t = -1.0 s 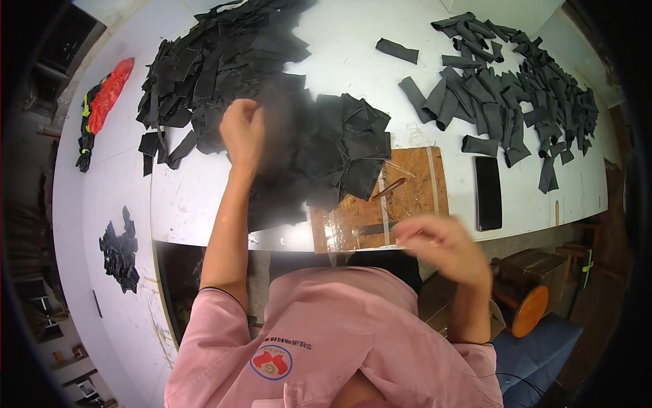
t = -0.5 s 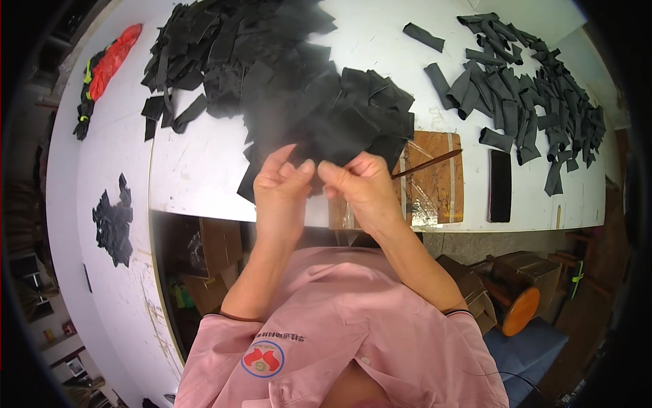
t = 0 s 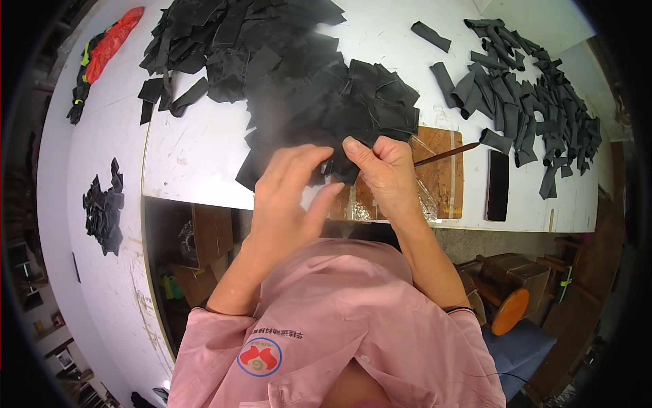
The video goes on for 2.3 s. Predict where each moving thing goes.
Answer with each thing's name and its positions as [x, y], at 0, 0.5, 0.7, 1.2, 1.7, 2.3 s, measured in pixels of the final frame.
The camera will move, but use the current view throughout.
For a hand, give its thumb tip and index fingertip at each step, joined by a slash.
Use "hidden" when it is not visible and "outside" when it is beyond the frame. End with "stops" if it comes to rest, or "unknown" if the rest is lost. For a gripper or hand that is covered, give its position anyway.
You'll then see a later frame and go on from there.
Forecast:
small black fabric piece: [340, 166] [340, 164] [330, 164] [320, 157] stops
left hand: [329, 181]/[325, 152] [325, 175]/[324, 168] [323, 161]/[326, 166] [311, 147]/[315, 150] [316, 150]/[317, 156] [305, 149]/[309, 156]
right hand: [348, 142]/[369, 171] [336, 151]/[355, 170] [331, 175]/[335, 162] [327, 167]/[329, 151] [325, 168]/[327, 148] [333, 163]/[335, 149]

